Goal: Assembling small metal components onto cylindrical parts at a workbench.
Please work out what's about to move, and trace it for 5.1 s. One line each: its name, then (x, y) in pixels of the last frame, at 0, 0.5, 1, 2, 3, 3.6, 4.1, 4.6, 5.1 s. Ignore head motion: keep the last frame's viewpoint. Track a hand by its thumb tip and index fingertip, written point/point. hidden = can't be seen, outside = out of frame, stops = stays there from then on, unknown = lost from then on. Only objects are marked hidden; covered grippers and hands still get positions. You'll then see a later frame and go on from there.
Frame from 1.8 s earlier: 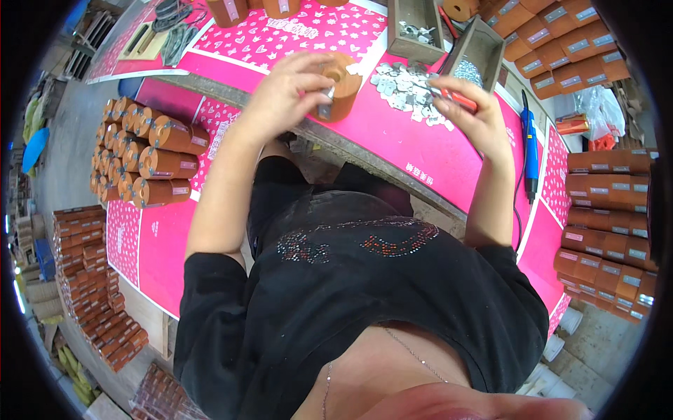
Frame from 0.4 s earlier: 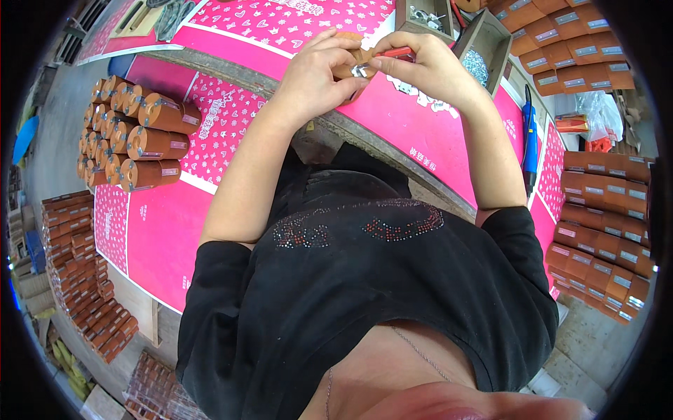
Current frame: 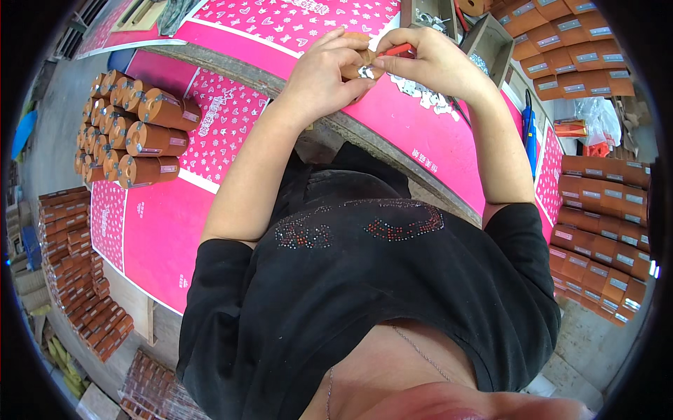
red-handled metal tool: (391, 51) (373, 58) (372, 58) (376, 55) (446, 41) (419, 76) (392, 56) (381, 56) (369, 56)
left hand: (368, 83)/(364, 66) (366, 81)/(358, 70) (367, 81)/(360, 72) (369, 82)/(354, 77) (344, 74)/(339, 51) (356, 67)/(344, 50) (364, 79)/(361, 62) (365, 82)/(361, 66) (364, 84)/(357, 69)
right hand: (377, 62)/(380, 54) (380, 67)/(380, 57) (384, 67)/(385, 58) (369, 66)/(384, 57) (426, 47)/(428, 42) (408, 77)/(410, 73) (380, 62)/(381, 56) (366, 60)/(378, 50) (369, 63)/(364, 59)

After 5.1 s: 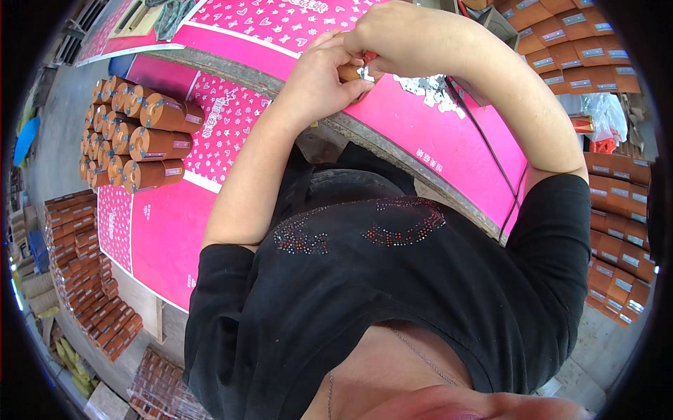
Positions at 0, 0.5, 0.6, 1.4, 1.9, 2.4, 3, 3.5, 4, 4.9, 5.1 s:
red-handled metal tool: (369, 57) (386, 50) (388, 48) (377, 47) (372, 51) (370, 58) (452, 14) (389, 69) (379, 72) (370, 71) (367, 71)
brown cylinder with metal tabs: (353, 68) (357, 59) (357, 59) (357, 58) (358, 62) (356, 65) (330, 66) (128, 222) (132, 181) hidden hidden
left hand: (366, 85)/(358, 70) (367, 83)/(363, 66) (367, 82)/(362, 66) (368, 81)/(364, 61) (369, 82)/(359, 65) (368, 83)/(360, 69) (329, 98)/(323, 72) (133, 222)/(125, 228) (143, 177)/(137, 181) outside outside
right hand: (370, 64)/(365, 60) (385, 62)/(381, 46) (386, 61)/(381, 45) (381, 61)/(388, 51) (373, 63)/(381, 53) (377, 63)/(376, 58) (434, 26)/(426, 8) (383, 78)/(380, 67) (373, 81)/(371, 72) (362, 74)/(364, 67) (357, 74)/(360, 67)

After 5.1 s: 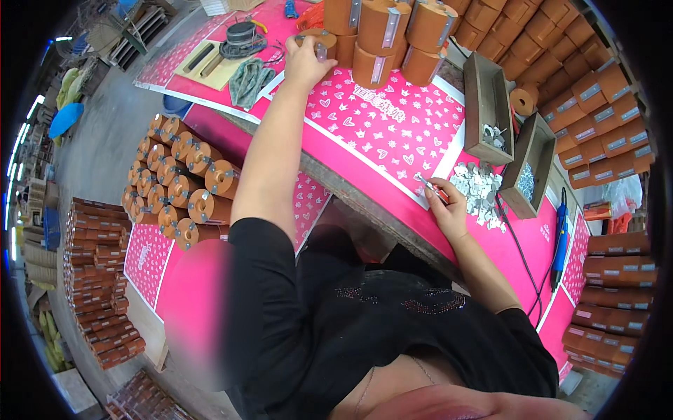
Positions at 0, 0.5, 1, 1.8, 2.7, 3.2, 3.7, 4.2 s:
red-handled metal tool: (434, 189) (442, 183) (492, 226) (479, 214) (466, 216) (473, 219) (502, 221) (480, 214)
brown cylinder with metal tabs: (319, 47) (368, 127) (446, 209) (446, 208) (444, 208) (446, 205) (448, 195) (447, 206)
left hand: (330, 63)/(311, 42) (369, 147)/(355, 115) (450, 234)/(447, 209) (451, 233)/(451, 210) (451, 235)/(452, 212) (456, 232)/(455, 211) (455, 215)/(445, 197) (449, 222)/(444, 210)
right hand: (425, 191)/(428, 183) (435, 183)/(433, 175) (489, 223)/(486, 211) (469, 217)/(472, 208) (465, 225)/(473, 211) (475, 230)/(480, 213) (490, 230)/(497, 210) (469, 226)/(473, 206)

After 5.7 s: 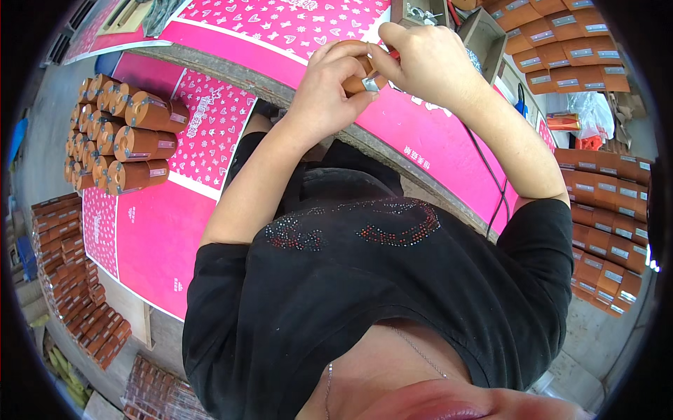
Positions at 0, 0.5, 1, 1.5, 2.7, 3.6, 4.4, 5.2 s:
red-handled metal tool: (376, 69) (388, 67) (403, 59) (449, 52) (379, 41) (350, 34) (373, 33) (375, 31)
brown cylinder with metal tabs: (359, 76) (353, 70) (364, 72) (345, 49) (340, 63) (342, 67) (334, 58) (103, 208)
left hand: (371, 91)/(364, 73) (367, 95)/(366, 74) (367, 93)/(365, 69) (354, 69)/(341, 47) (351, 81)/(343, 60) (352, 82)/(344, 56) (344, 87)/(336, 57) (105, 210)/(97, 219)
right hand: (373, 49)/(391, 45) (369, 60)/(380, 55) (379, 56)/(392, 45) (446, 42)/(441, 39) (358, 32)/(366, 33) (333, 43)/(356, 42) (357, 38)/(358, 25) (363, 21)/(366, 25)

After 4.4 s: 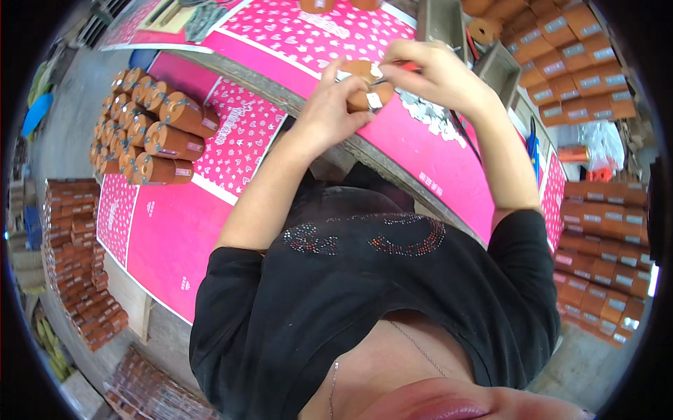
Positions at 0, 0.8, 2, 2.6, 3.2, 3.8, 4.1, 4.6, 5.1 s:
red-handled metal tool: (402, 68) (403, 65) (398, 97) (397, 103) (418, 92) (421, 93) (437, 94) (412, 89) (407, 89)
brown cylinder with metal tabs: (365, 87) (125, 194) hidden hidden hidden hidden hidden hidden hidden
brown cylinder with metal tabs: hidden outside outside outside (370, 83) (373, 104) stops
left hand: (372, 114)/(367, 86) (126, 196)/(116, 202) (93, 151)/(83, 155) outside (378, 100)/(370, 75) (376, 121)/(372, 102) stops
right hand: (387, 71)/(389, 60) (393, 55)/(396, 59) (393, 89)/(392, 95) (387, 97)/(388, 100) (421, 84)/(413, 92) (424, 85)/(418, 94) (440, 82)/(434, 83) (398, 87)/(400, 87) (389, 90)/(394, 85)

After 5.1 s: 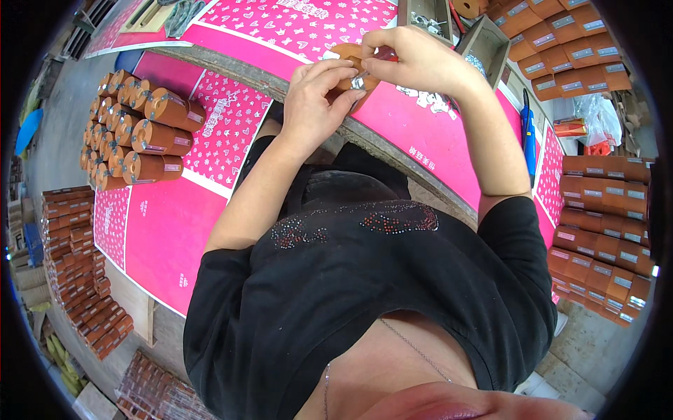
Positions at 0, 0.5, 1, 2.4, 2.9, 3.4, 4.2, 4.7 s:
red-handled metal tool: (383, 56) (370, 58) (364, 58) (425, 55) (383, 43) (382, 38) (366, 42) (364, 45)
brown cylinder with metal tabs: (351, 73) (351, 72) (351, 73) (344, 52) stops
left hand: (358, 92)/(354, 72) (357, 93)/(354, 74) (358, 94)/(352, 79) (353, 67)/(343, 49) (358, 73)/(348, 53) (359, 72)/(347, 57) (360, 73)/(348, 61) (358, 76)/(349, 63)
right hand: (363, 58)/(369, 54) (355, 68)/(370, 60) (356, 68)/(382, 58) (405, 55)/(413, 48) (359, 42)/(370, 41) (361, 42)/(373, 38) (354, 43)/(368, 36) (357, 57)/(379, 45)

